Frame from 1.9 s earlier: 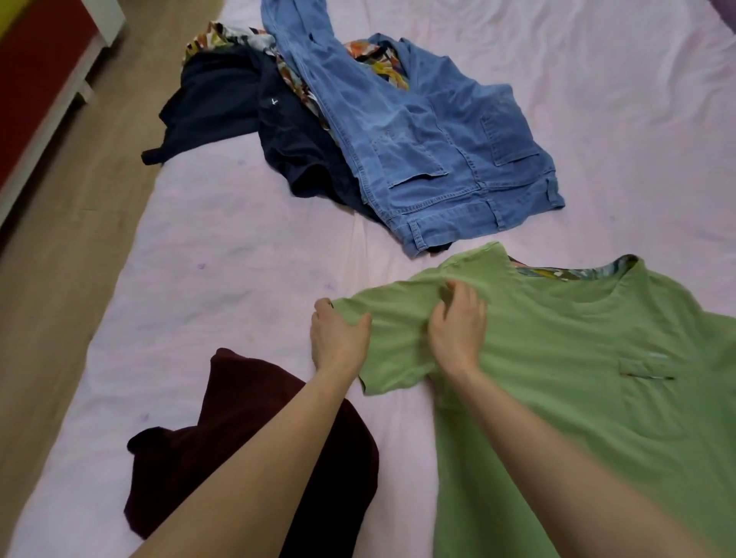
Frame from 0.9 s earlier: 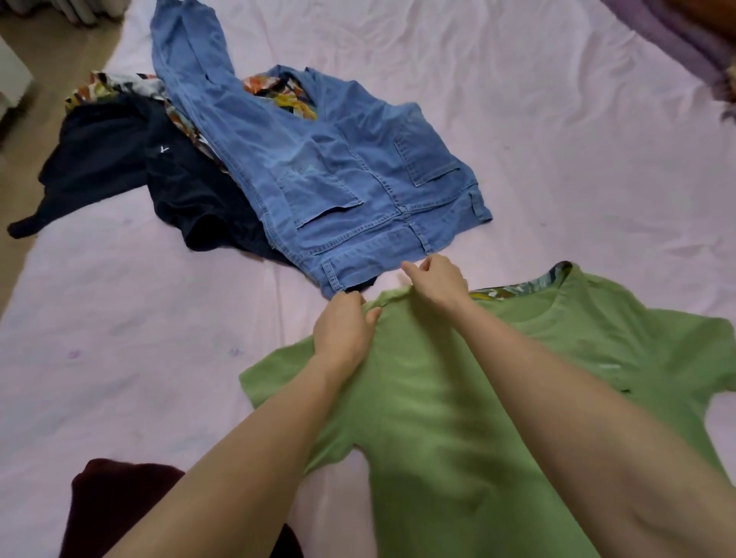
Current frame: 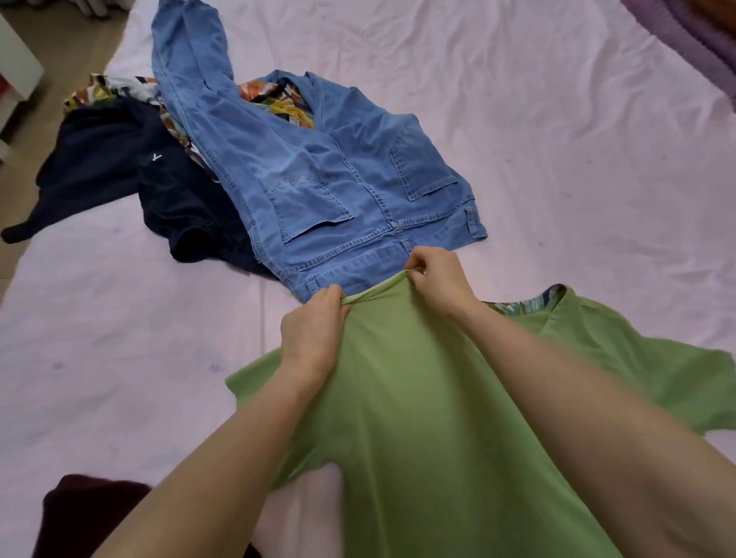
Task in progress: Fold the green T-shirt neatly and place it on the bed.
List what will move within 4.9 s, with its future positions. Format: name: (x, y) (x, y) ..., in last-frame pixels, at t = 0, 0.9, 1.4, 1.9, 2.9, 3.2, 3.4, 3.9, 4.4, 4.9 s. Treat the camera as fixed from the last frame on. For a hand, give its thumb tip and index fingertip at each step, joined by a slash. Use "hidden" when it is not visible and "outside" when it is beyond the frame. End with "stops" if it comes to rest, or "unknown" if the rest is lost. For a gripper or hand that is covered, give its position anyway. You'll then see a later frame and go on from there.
green T-shirt: (495, 460) (491, 495) (499, 528) (513, 556) (511, 506) (508, 477) (542, 489) (497, 466) (506, 467) (541, 474)
left hand: (349, 295)/(335, 305) (257, 379)/(257, 391) (371, 451)/(368, 407) (370, 485)/(381, 463) (667, 436)/(645, 386) (677, 419)/(653, 360) (672, 419)/(643, 366) (646, 387)/(625, 325) (643, 356)/(605, 314) (593, 320)/(617, 347)
right hand: (419, 270)/(407, 272) (326, 387)/(342, 354) (464, 359)/(448, 374) (463, 412)/(482, 381) outside (707, 380)/(711, 376) outside (712, 385)/(717, 387) (723, 379)/(717, 385) outside/(724, 378)

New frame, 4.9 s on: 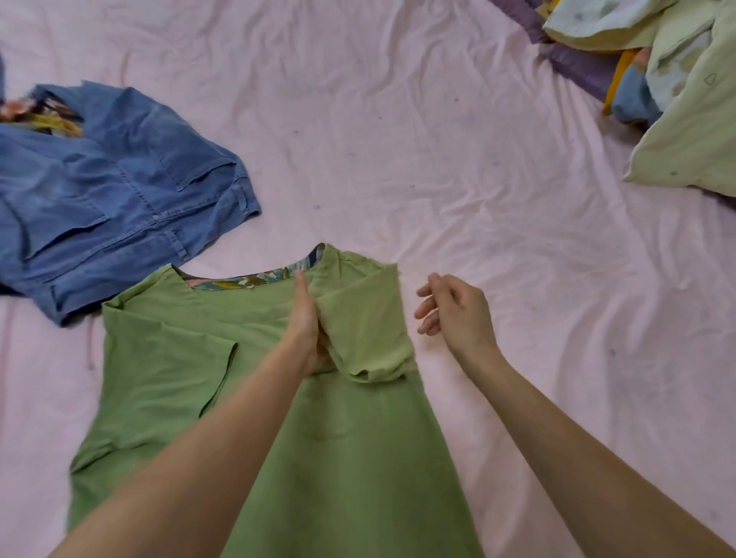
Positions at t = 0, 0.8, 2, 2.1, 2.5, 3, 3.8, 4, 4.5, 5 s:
green T-shirt: (276, 426) (266, 453) (283, 460) (280, 457) (280, 457) (273, 474) (264, 485) (265, 483) (261, 497) outside
left hand: (306, 269)/(352, 290) (359, 361)/(353, 334) (279, 405)/(274, 373) (237, 466)/(240, 440) outside outside outside outside outside outside
right hand: (429, 277)/(418, 297) (382, 342)/(389, 328) (363, 371)/(370, 330) (356, 421)/(361, 390) outside outside outside outside outside outside

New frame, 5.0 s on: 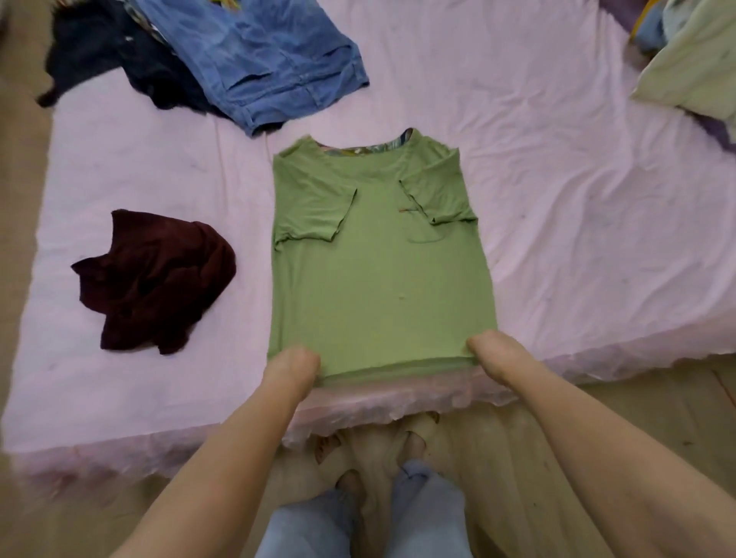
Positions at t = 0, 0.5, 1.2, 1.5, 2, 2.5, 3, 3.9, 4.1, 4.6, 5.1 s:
green T-shirt: (379, 265) (386, 269) (374, 249) (371, 251) (381, 161) (385, 186) (381, 272) (380, 261) (372, 260) (375, 262) (385, 268)
left hand: (295, 367)/(302, 362) (277, 276)/(285, 280) (288, 185)/(284, 170) (314, 192)/(301, 191) (322, 101)/(315, 109) (338, 216)/(325, 220) (346, 249)/(343, 252) (447, 210)/(441, 191) (463, 239)/(470, 218) (448, 275)/(456, 247) (349, 252)/(345, 241)
right hand: (479, 346)/(476, 346) (515, 277)/(502, 282) (422, 174)/(421, 160) (416, 174)/(421, 172) (471, 111)/(456, 118) (475, 203)/(470, 210) (451, 234)/(446, 235) (464, 215)/(479, 215) (457, 264)/(471, 262) (479, 292)/(497, 288) (381, 258)/(377, 251)

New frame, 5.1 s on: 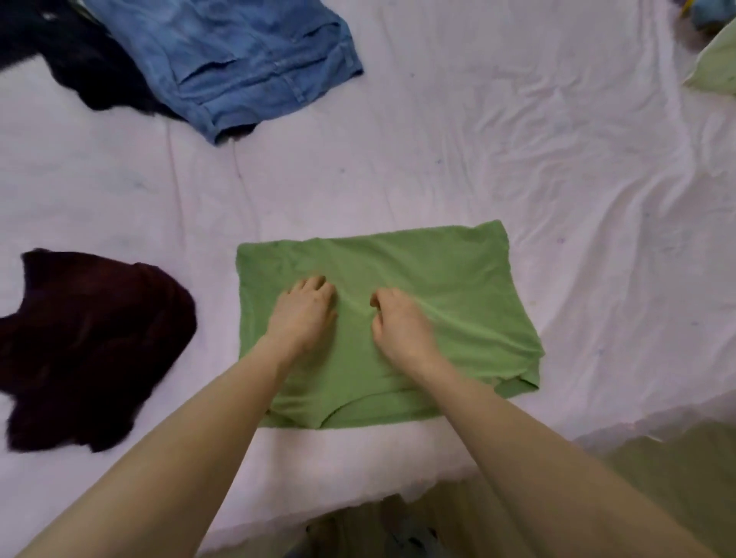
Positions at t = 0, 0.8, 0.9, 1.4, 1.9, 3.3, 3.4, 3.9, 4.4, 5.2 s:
green T-shirt: (385, 326) (354, 323) (354, 324) (358, 320) (375, 327) (455, 316) (451, 317) (503, 299) outside (648, 300)
left hand: (337, 304)/(332, 286) (259, 353)/(241, 339) (250, 379)/(241, 367) (239, 397)/(233, 391) (260, 376)/(247, 373) (419, 246)/(390, 231) (408, 246)/(372, 249) (477, 209)/(471, 216) outside (627, 231)/(623, 204)
right hand: (380, 313)/(374, 302) (227, 258)/(221, 262) (223, 259)/(232, 249) (237, 326)/(250, 311) (235, 277)/(242, 247) (479, 243)/(500, 250) (478, 237)/(493, 250) (572, 231)/(561, 219) outside (678, 222)/(677, 205)

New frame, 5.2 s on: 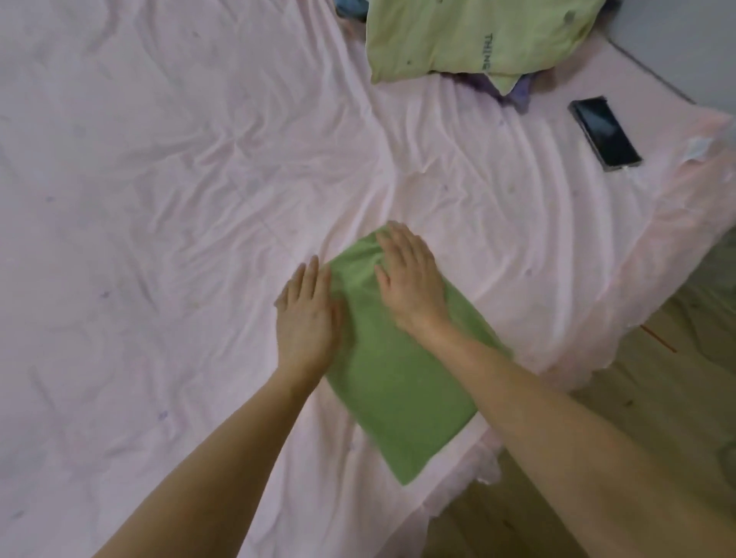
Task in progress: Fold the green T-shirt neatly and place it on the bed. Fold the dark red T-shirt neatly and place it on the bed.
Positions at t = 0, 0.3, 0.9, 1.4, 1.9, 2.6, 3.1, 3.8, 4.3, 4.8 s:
green T-shirt: (403, 351) (402, 341) (370, 361) stops
left hand: (333, 296)/(322, 263) (366, 342)/(338, 302) outside outside unknown
right hand: (379, 264)/(383, 237) (445, 325)/(477, 302) outside outside outside unknown

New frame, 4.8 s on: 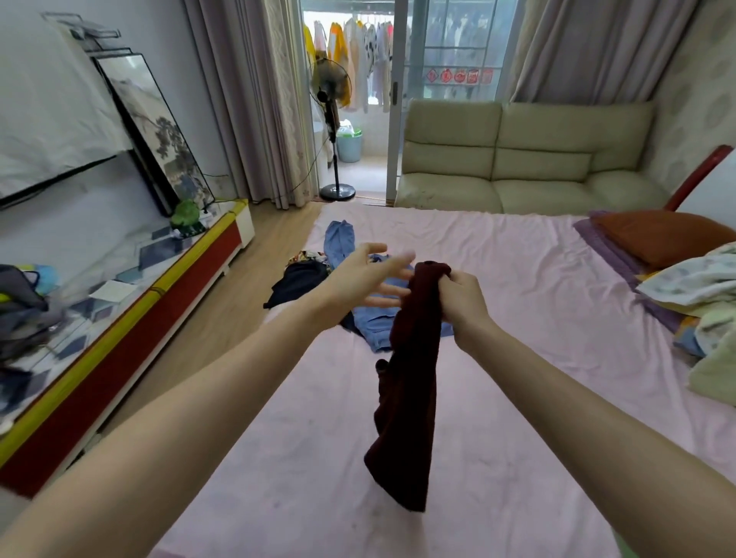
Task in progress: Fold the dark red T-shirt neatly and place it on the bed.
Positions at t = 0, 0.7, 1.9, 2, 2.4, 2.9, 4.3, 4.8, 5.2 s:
dark red T-shirt: (411, 385) (415, 387) (392, 377) (400, 394) (385, 421) (337, 545) outside (399, 470) (410, 444)
left hand: (414, 253)/(397, 253) (399, 318)/(413, 326) (337, 286)/(329, 306) (322, 310)/(318, 327) (318, 324)/(303, 337) (289, 361)/(232, 366) (274, 433)/(300, 394) (365, 413)/(355, 401) (389, 420)/(373, 397)
right hand: (429, 270)/(416, 282) (414, 288)/(409, 294) (482, 330)/(470, 332) (491, 325)/(476, 328) (514, 358)/(511, 360) (556, 380)/(565, 373) (560, 502)/(554, 496) (499, 404)/(491, 410) (460, 387)/(457, 394)

